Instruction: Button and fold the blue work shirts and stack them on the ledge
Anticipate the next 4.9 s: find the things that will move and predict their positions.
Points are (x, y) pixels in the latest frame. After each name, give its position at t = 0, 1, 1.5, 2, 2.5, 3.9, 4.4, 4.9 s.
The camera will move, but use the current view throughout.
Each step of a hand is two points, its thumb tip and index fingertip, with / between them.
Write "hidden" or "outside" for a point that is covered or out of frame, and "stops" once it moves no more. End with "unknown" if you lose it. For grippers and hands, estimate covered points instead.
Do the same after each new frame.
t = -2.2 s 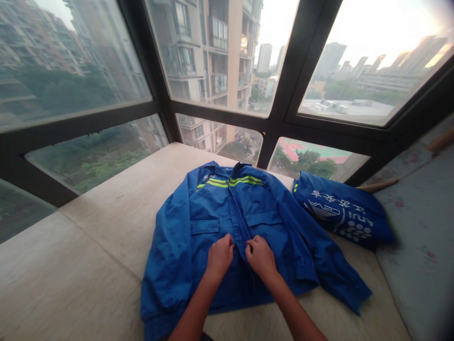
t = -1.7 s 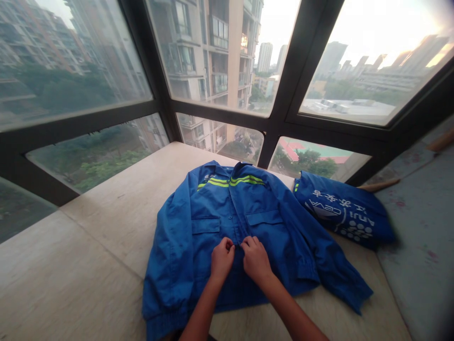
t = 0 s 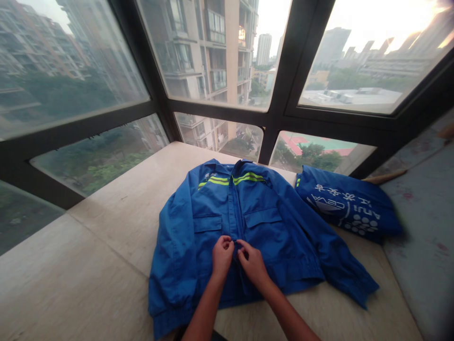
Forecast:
left hand: (233, 241)/(232, 240) (233, 256)/(235, 258) (225, 240)/(231, 234) (233, 224)/(234, 224) (232, 226)/(235, 227) (232, 221)/(233, 222) stops
right hand: (240, 251)/(235, 242) (242, 249)/(239, 248) (238, 229)/(236, 225) (243, 226)/(241, 224) (238, 226)/(236, 224) (239, 228)/(234, 224) (237, 222)/(235, 220) (237, 223)/(234, 222)

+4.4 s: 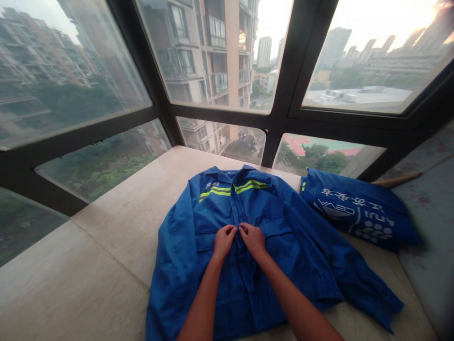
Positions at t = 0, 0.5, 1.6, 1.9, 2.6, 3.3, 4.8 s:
left hand: (236, 228)/(238, 229) (236, 229)/(236, 231) (233, 234)/(236, 232) (229, 213)/(233, 209) (234, 209)/(234, 207) stops
right hand: (241, 228)/(239, 226) (241, 230)/(238, 229) (240, 229)/(239, 231) (234, 213)/(233, 210) (240, 210)/(239, 207) (240, 210)/(236, 206) (239, 214)/(235, 209)

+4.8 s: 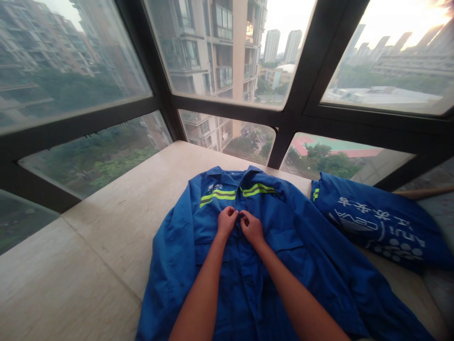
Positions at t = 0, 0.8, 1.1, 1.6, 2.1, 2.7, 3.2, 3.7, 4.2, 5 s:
left hand: (237, 211)/(236, 213) (235, 211)/(235, 209) (236, 213)/(236, 210) (236, 215)/(237, 211) (236, 215)/(237, 210) (232, 219)/(235, 215) (238, 193)/(235, 194) (233, 198)/(236, 196) stops
right hand: (243, 220)/(239, 214) (238, 211)/(238, 214) (238, 209)/(240, 218) (239, 215)/(239, 217) (240, 211)/(239, 215) (243, 223)/(240, 219) (240, 199)/(236, 199) (239, 199)/(237, 197) (236, 201)/(234, 199) (237, 206)/(234, 198)

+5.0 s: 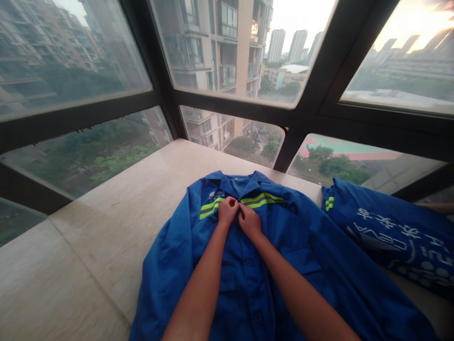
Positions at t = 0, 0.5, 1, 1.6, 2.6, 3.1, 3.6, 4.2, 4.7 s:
blue work shirt with yellow stripes: (245, 263) (244, 263) (245, 262) (244, 262) (245, 262) (244, 262) (244, 261) (245, 261) (242, 275)
left hand: (237, 203)/(238, 203) (236, 204)/(237, 198) (235, 204)/(237, 196) (236, 204)/(238, 197) (237, 203)/(237, 197) (236, 205)/(238, 197) (235, 204)/(236, 197) (235, 200)/(235, 201) (228, 253)/(231, 235)
right hand: (241, 212)/(238, 203) (241, 203)/(239, 203) (240, 201)/(239, 201) (241, 202)/(240, 202) (240, 203)/(239, 203) (241, 201)/(240, 204) (238, 199)/(242, 206) (242, 201)/(243, 204) (258, 295)/(248, 279)

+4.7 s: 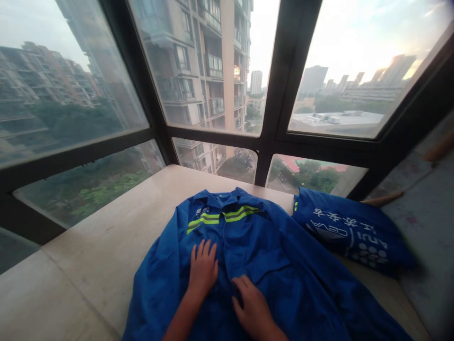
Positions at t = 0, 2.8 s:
right hand: (240, 296)/(232, 282) outside/(308, 315)

